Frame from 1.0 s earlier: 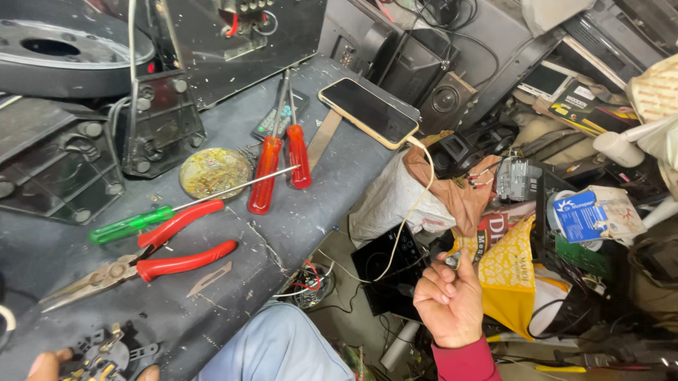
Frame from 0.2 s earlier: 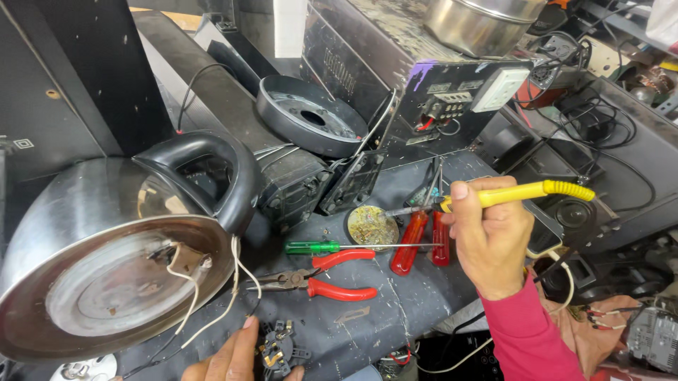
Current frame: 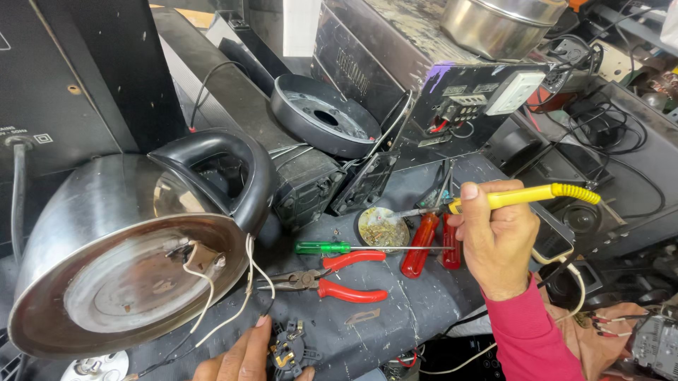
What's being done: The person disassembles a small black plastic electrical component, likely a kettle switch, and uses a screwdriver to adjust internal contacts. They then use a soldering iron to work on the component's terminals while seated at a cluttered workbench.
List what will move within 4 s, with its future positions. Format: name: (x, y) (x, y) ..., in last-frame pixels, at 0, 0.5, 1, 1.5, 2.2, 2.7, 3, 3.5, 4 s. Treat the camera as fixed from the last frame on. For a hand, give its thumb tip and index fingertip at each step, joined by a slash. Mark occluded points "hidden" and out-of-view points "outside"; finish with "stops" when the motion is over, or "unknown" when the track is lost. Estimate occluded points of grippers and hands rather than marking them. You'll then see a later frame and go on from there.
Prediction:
yellow soldering iron: (494, 200) (488, 201) (493, 201) (482, 203) (453, 201) (462, 207) (464, 252) (416, 284) (411, 289)
left hand: (302, 359)/(257, 322) (303, 359)/(261, 323) (303, 369)/(261, 321) (303, 363)/(263, 327) (302, 360)/(263, 332) (307, 370)/(265, 323) (293, 380)/(249, 324) outside/(242, 322) outside/(235, 325)
right hand: (470, 188)/(472, 195) (467, 188)/(468, 196) (496, 179)/(488, 198) (494, 180)/(482, 199) (459, 181)/(449, 197) (472, 188)/(463, 201) (489, 238)/(469, 256) (428, 266)/(417, 280) (422, 274)/(414, 285)

